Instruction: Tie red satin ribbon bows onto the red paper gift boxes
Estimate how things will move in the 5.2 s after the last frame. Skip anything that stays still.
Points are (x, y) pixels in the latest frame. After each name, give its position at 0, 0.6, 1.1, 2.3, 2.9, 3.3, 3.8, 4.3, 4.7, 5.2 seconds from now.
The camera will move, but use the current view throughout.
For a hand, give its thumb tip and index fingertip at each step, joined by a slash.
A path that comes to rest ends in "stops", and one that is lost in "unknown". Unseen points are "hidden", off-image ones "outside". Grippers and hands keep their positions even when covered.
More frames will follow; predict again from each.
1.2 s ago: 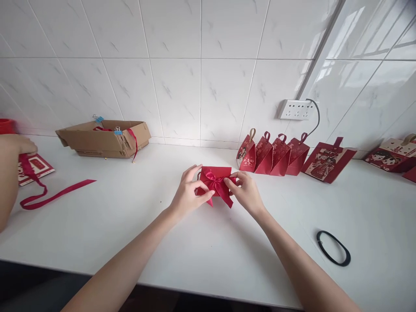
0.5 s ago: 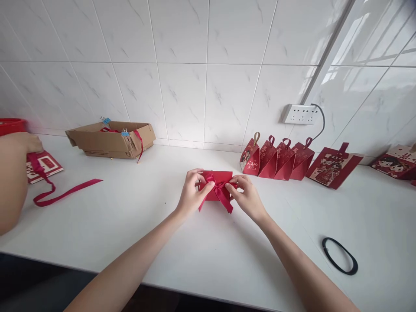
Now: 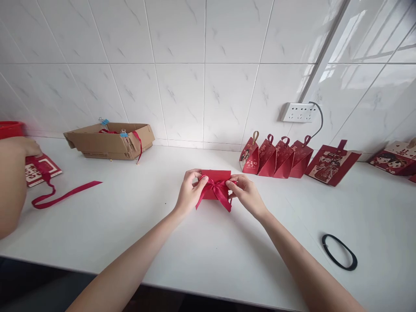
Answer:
red paper gift box with gold emblem: (215, 185) (215, 182) (215, 183) (216, 182) (215, 183) (215, 183) (215, 183) (221, 189) (223, 190) (227, 183)
red satin ribbon: (215, 186) (213, 183) (215, 184) (216, 183) (214, 184) (215, 184) (215, 183) (224, 172) (226, 168) (228, 179)
left hand: (206, 176)/(204, 180) (200, 175)/(201, 175) (204, 177)/(202, 182) (202, 175)/(202, 180) (201, 175)/(202, 179) (203, 177)/(202, 183) (201, 175)/(202, 180) (207, 181)/(208, 174) (215, 188)/(211, 173) (221, 215)/(205, 166)
right hand: (226, 179)/(227, 185) (227, 178)/(230, 189) (228, 178)/(230, 188) (230, 176)/(234, 187) (230, 176)/(233, 187) (231, 175)/(234, 186) (231, 176)/(228, 180) (225, 188)/(230, 169) (230, 183)/(226, 172) (234, 202)/(227, 175)

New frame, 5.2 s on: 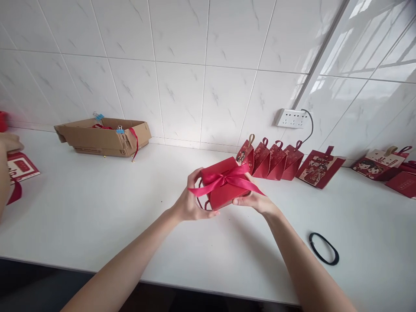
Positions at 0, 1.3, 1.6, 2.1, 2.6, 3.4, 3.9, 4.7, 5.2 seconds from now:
red paper gift box with gold emblem: (224, 183) (214, 183) (215, 184) (216, 186) (213, 187) (215, 186) (206, 189) (210, 196) (204, 201)
red satin ribbon: (225, 179) (213, 185) (215, 185) (216, 188) (214, 190) (216, 188) (211, 180) (213, 183) (208, 187)
left hand: (218, 214)/(203, 166) (204, 202)/(200, 166) (204, 202)/(203, 167) (205, 206)/(203, 170) (204, 205)/(202, 170) (206, 204)/(204, 169) (206, 196)/(197, 167) (202, 180)/(196, 191) (195, 183)/(189, 200)
right hand: (231, 201)/(224, 176) (218, 198)/(228, 169) (219, 198)/(228, 169) (221, 201)/(228, 170) (221, 205)/(224, 174) (221, 202)/(225, 169) (227, 194)/(223, 202) (226, 178)/(224, 188) (222, 181)/(223, 192)

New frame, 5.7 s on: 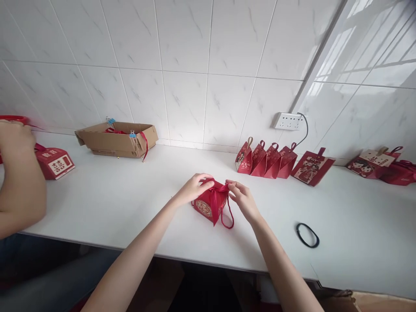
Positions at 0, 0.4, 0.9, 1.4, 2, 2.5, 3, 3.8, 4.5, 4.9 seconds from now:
red paper gift box with gold emblem: (210, 201) (214, 215) (221, 207) (223, 185) (224, 186) (219, 181) stops
red satin ribbon: (217, 190) (221, 201) (228, 197) (226, 184) (227, 187) (220, 182) (224, 182) (225, 181) (220, 182) (221, 181)
left hand: (213, 181)/(213, 176) (218, 192)/(219, 191) (222, 188)/(217, 191) (218, 175)/(215, 181) (216, 183)/(213, 188) (211, 178)/(209, 182) (214, 177)/(211, 181) (214, 177)/(212, 181) (217, 180)/(213, 186) (216, 179)/(212, 185)
right hand: (228, 181)/(224, 189) (231, 196)/(228, 199) (239, 190)/(238, 190) (236, 173)/(234, 175) (237, 181)/(234, 180) (235, 178)/(238, 175) (237, 178)/(239, 186) (240, 176)/(242, 183) (221, 192)/(221, 184) (224, 191)/(221, 191)

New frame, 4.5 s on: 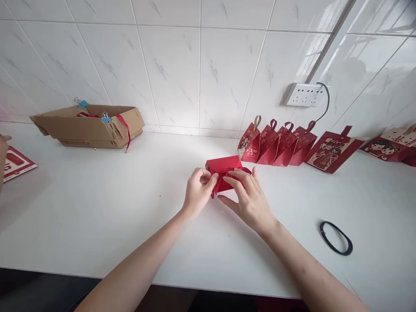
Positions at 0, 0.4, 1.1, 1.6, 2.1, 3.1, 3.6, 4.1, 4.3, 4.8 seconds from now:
red paper gift box with gold emblem: (224, 173) (222, 172) (220, 187) (219, 190) (220, 189) (222, 192) (221, 191) (222, 191) (222, 187) (219, 173)
left hand: (217, 174)/(212, 181) (216, 172)/(211, 180) (208, 168)/(203, 177) (226, 177)/(212, 168) (225, 179)/(210, 170) (227, 179)/(210, 171) (221, 170)/(208, 168) (215, 170)/(208, 178) (213, 172)/(206, 180) (211, 166)/(205, 172)
right hand: (223, 189)/(223, 178) (228, 188)/(223, 188) (224, 194)/(219, 193) (227, 197)/(216, 199) (224, 201)/(219, 204) (233, 166)/(236, 176) (232, 168)/(236, 175) (239, 172)/(241, 181) stops

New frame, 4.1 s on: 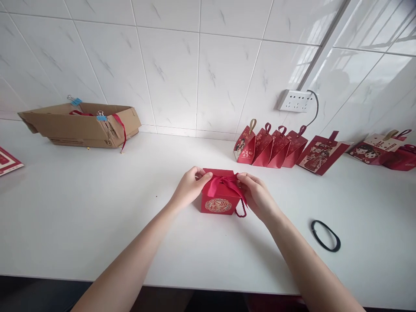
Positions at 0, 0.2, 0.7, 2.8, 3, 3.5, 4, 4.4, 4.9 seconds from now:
red paper gift box with gold emblem: (219, 192) (220, 188) (217, 174) (222, 179) (220, 179) (222, 184) (225, 184) (219, 176) (221, 174)
red satin ribbon: (222, 180) (222, 176) (218, 171) (224, 179) (224, 179) (224, 186) (228, 185) (221, 174) (222, 172)
left hand: (213, 172)/(206, 179) (211, 174)/(204, 181) (209, 168)/(203, 173) (225, 183)/(215, 161) (225, 183)/(214, 159) (222, 188)/(213, 158) (227, 206)/(209, 157) (224, 185)/(212, 158) (209, 172)/(201, 184)
right hand: (236, 173)/(238, 182) (238, 172)/(240, 179) (237, 174)/(237, 180) (244, 170)/(235, 164) (248, 167)/(235, 165) (241, 173)/(229, 170) (244, 170)/(238, 161) (234, 180)/(241, 188) (236, 179)/(240, 186)

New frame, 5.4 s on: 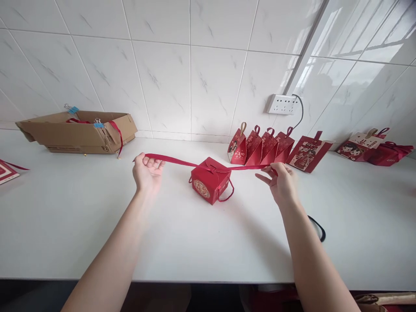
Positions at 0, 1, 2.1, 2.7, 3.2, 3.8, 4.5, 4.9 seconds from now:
red paper gift box with gold emblem: (211, 180) (214, 188) (215, 192) (223, 196) (222, 208) (218, 211) (218, 215) (218, 215)
red satin ribbon: (212, 169) (216, 176) (216, 181) (227, 206) (233, 203) (230, 212) (229, 218) (229, 217)
left hand: (146, 151)/(144, 165) (208, 179)/(199, 181) (202, 177)/(191, 187) (230, 203)/(223, 218) (221, 192)/(220, 196) (218, 187)/(219, 192) (220, 200)/(217, 201) (220, 195)/(218, 197)
right hand: (268, 164)/(272, 171) (228, 188)/(225, 169) (235, 178)/(240, 185) (228, 172)/(228, 175) (245, 179)/(243, 177) (230, 189)/(227, 191) (227, 193)/(224, 197) (228, 193)/(225, 195)

